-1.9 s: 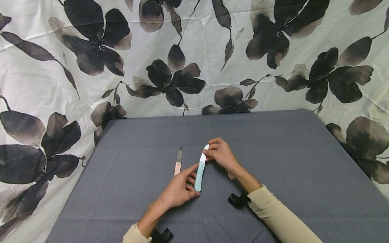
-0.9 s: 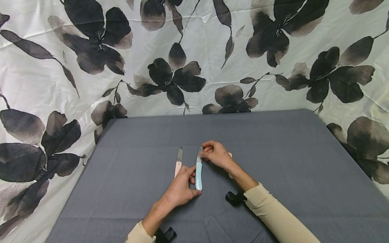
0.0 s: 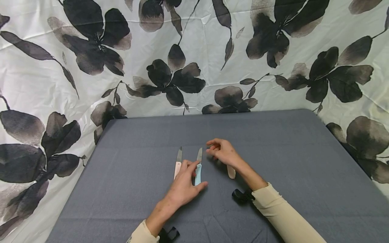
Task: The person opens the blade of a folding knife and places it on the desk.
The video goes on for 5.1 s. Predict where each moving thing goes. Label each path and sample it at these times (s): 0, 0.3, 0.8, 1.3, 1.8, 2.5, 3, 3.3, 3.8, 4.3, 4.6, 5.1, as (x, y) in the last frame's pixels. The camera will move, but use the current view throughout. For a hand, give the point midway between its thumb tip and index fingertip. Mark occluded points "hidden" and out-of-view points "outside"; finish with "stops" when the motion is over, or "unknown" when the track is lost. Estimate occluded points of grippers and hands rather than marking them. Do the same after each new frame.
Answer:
pink folding knife: (231, 170) (231, 170) (231, 170) (233, 167) (229, 167) (228, 170) (228, 166) (228, 165) (223, 159) (220, 157) (220, 160) (222, 164)
left hand: (208, 173) (214, 172) (223, 175) (228, 174) (230, 174) (231, 175) (230, 169) (231, 168) (229, 166) (227, 157) (226, 158) (226, 161)
right hand: (212, 148) (219, 146) (229, 147) (233, 155) (233, 157) (234, 160) (233, 154) (233, 153) (232, 152) (230, 152) (230, 153) (232, 155)

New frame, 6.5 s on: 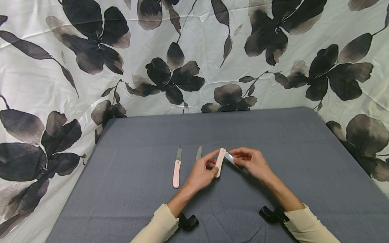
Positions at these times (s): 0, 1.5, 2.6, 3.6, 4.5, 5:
pink folding knife: (221, 160) (221, 158) (223, 165) (226, 164) (228, 167) (227, 167)
left hand: (224, 159) (224, 160) (224, 167) stops

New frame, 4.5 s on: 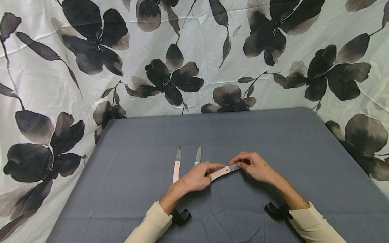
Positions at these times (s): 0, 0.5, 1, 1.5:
pink folding knife: (225, 171) (224, 171) (229, 164) (231, 164)
left hand: (222, 173) (222, 172) (230, 169) (235, 173)
right hand: (237, 164) (237, 163) (240, 147) (241, 145)

